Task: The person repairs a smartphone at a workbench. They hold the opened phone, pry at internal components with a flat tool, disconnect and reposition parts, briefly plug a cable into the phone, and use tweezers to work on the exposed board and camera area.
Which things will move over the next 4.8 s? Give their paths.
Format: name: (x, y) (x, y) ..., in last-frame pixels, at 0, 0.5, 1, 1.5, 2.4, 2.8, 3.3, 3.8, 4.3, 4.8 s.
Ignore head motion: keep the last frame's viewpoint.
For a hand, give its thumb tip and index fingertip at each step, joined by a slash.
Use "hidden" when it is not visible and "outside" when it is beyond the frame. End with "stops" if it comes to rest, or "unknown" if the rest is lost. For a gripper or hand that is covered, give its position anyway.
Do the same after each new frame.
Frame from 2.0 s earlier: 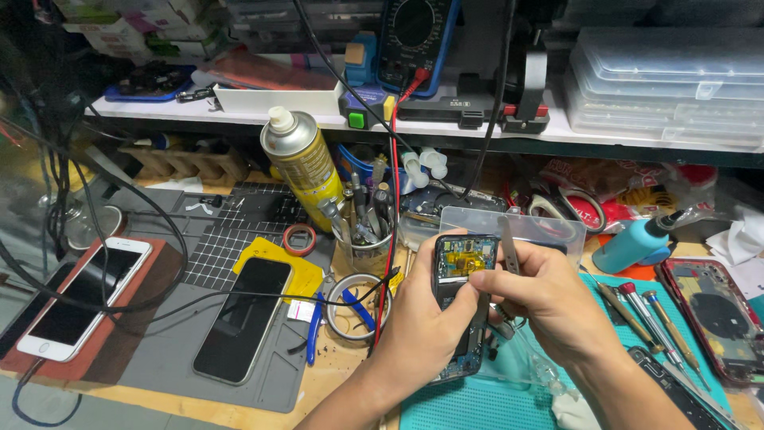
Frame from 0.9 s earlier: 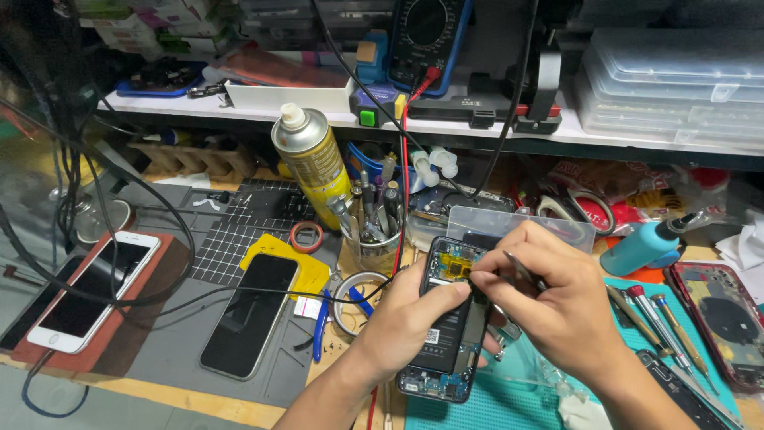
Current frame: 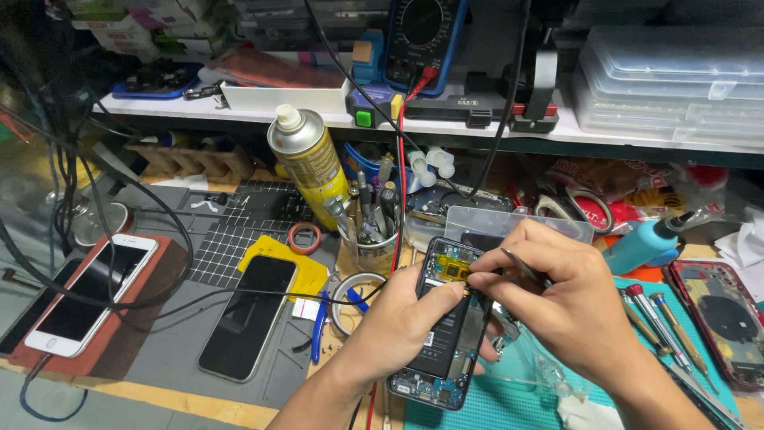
opened smartphone with exposed battery and yellow tape: (441, 324) (439, 313) (456, 304) (459, 303) (452, 278) (458, 280) (458, 281) (454, 282) (447, 281) (445, 280)
curved metal tweezers: (526, 270) (615, 275) (553, 258) (560, 272) (541, 254) (530, 256) (524, 262) (517, 266) stops
left hand: (460, 286)/(483, 285) (444, 273)/(478, 274) (460, 264)/(479, 255) (459, 263)/(477, 250) (445, 248)/(466, 231) (450, 256)/(476, 238) (454, 261)/(473, 239) (451, 267)/(459, 238) (445, 267)/(464, 240) (439, 263)/(463, 240)
right hand: (490, 285)/(482, 272) (653, 220)/(556, 265) (516, 267)/(510, 257) (524, 279)/(520, 261) (531, 251)/(520, 247) (527, 248)/(512, 249) (520, 254)/(507, 255) (515, 258)/(495, 263) (513, 256)/(492, 266) (508, 257)/(488, 267)

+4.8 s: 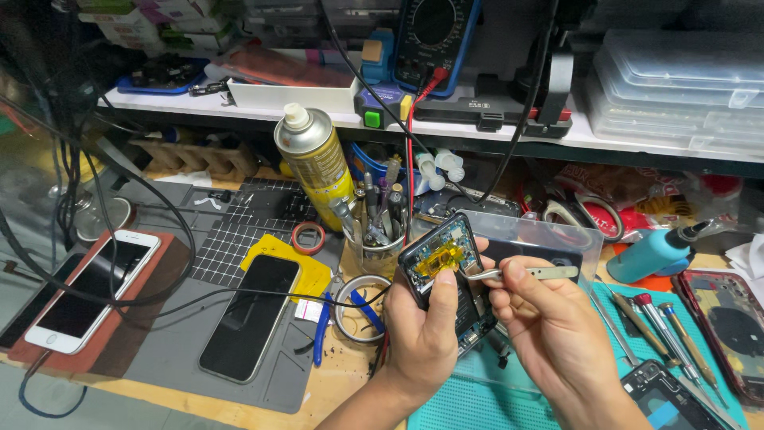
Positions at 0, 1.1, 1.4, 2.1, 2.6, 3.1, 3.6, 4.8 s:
opened smartphone with exposed battery and yellow tape: (451, 287) (451, 285) (448, 285) (440, 286) (451, 301) (452, 306) stops
curved metal tweezers: (521, 274) (514, 274) (511, 275) (533, 278) (551, 284) stops
left hand: (445, 270)/(471, 246) (446, 268)/(469, 244) (446, 266)/(466, 243) (433, 250)/(446, 233) (445, 267)/(451, 240) (450, 272)/(455, 244) (450, 272)/(456, 240) (453, 278)/(454, 242)
right hand: (516, 264)/(495, 273) (513, 264)/(490, 264) (510, 263)/(491, 265) (525, 269)/(507, 262) (516, 279)/(516, 265) (523, 276)/(519, 265) stops

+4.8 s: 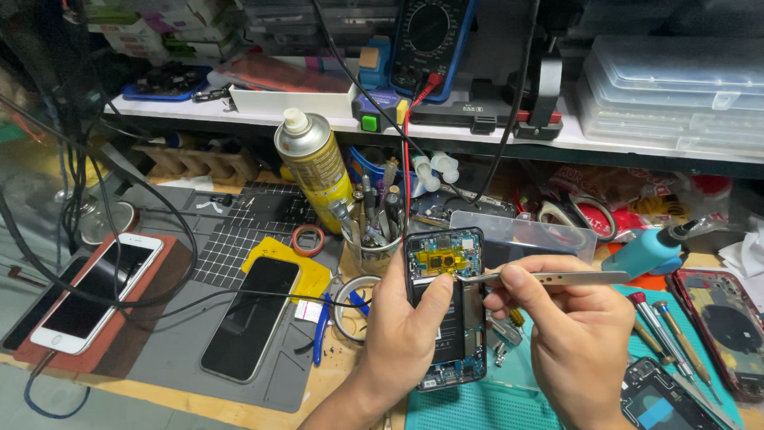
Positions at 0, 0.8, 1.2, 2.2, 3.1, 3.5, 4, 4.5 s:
opened smartphone with exposed battery and yellow tape: (448, 308) (446, 308) (446, 308) (446, 307) (453, 295) (506, 306) (535, 323) (530, 335)
curved metal tweezers: (543, 278) (541, 277) (544, 277) (540, 275) (544, 276) (600, 298) (616, 344) (588, 346)
left hand: (448, 276)/(449, 242) (445, 274)/(449, 244) (443, 274)/(447, 240) (447, 277)/(446, 239) (447, 264)/(479, 247) (512, 269)/(529, 255) (545, 291)/(558, 279) (539, 307)/(549, 292)
right hand: (516, 272)/(509, 268) (513, 272)/(506, 265) (520, 271)/(514, 264) (521, 271)/(512, 263) (577, 289)/(549, 254) (600, 304)/(590, 275) (606, 340)/(590, 321) (580, 349)/(572, 331)

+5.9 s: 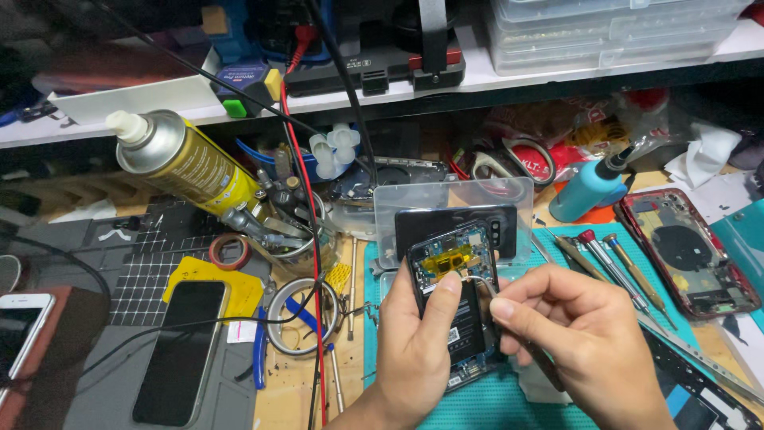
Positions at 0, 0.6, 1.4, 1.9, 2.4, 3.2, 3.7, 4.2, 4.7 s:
opened smartphone with exposed battery and yellow tape: (458, 309) (446, 300) (439, 299) (433, 302) (431, 303) (432, 312) (427, 306) (420, 310) (415, 314)
curved metal tweezers: (516, 327) (504, 323) (495, 323) (487, 323) (480, 314) (482, 324) (497, 313) (498, 284) (490, 283)
left hand: (452, 279)/(465, 257) (438, 278)/(456, 253) (440, 279)/(446, 256) (430, 274)/(436, 249) (430, 275)/(436, 252) (433, 287)/(437, 262) (420, 272)/(431, 256) (409, 273)/(429, 252) (405, 274)/(419, 253)
right hand: (504, 308)/(504, 300) (494, 303)/(490, 302) (481, 303)/(476, 300) (476, 307)/(474, 300) (472, 301)/(473, 296) (472, 303)/(471, 303) (485, 286)/(483, 280) (492, 258)/(480, 260) (488, 261)/(474, 264)

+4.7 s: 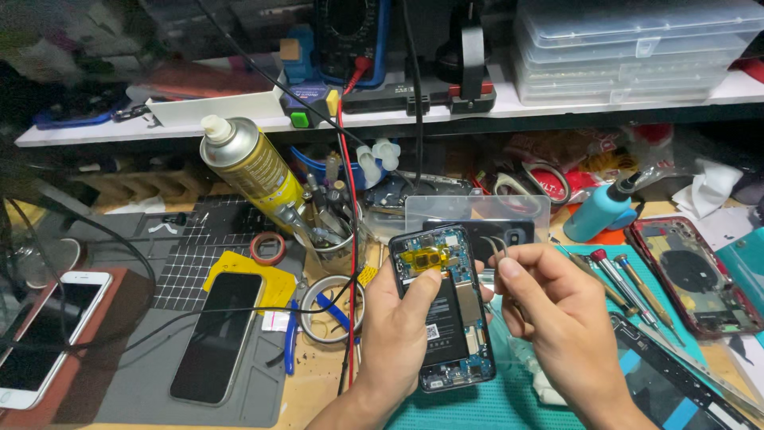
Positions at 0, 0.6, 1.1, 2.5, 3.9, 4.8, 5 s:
opened smartphone with exposed battery and yellow tape: (443, 308) (444, 310) (445, 313) (416, 333) (454, 311) (453, 330) (447, 331)
curved metal tweezers: (511, 287) (506, 291) (517, 278) (490, 272) (529, 310) (557, 271) (555, 272)
left hand: (435, 271)/(448, 254) (438, 275)/(449, 260) (441, 273)/(457, 258) (368, 277)/(435, 277) (451, 228)/(504, 269) (455, 275)/(497, 269) (452, 280)/(496, 274)
right hand: (510, 266)/(496, 269) (504, 268)/(489, 270) (500, 265)/(487, 261) (454, 287)/(457, 258) (510, 296)/(498, 262) (538, 281)/(534, 252) (531, 283)/(526, 257)

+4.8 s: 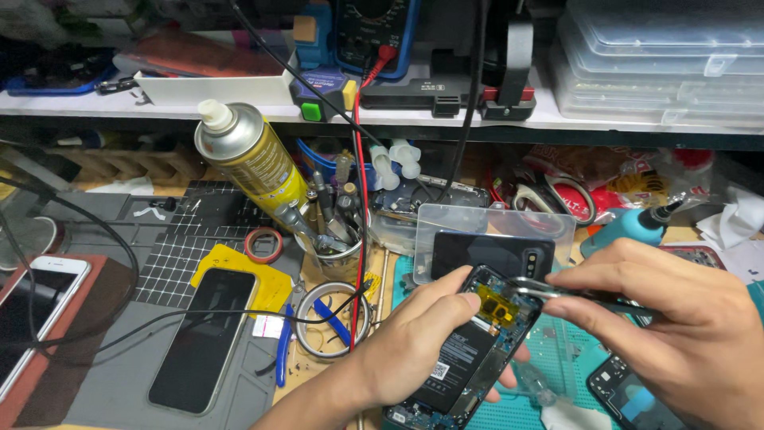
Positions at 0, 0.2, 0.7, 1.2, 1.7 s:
opened smartphone with exposed battery and yellow tape: (464, 354) (458, 354) (455, 355) (447, 349) (449, 356)
curved metal tweezers: (585, 299) (581, 299) (571, 297) (581, 301) (563, 294)
left hand: (472, 294)/(516, 289) (469, 299)/(514, 295) (468, 300)/(513, 306) (455, 284)/(502, 297) (458, 296)/(504, 304)
right hand: (562, 307)/(560, 275) (553, 308)/(549, 279) (545, 304)/(541, 285) (548, 306)/(545, 294) (535, 303)/(534, 284)

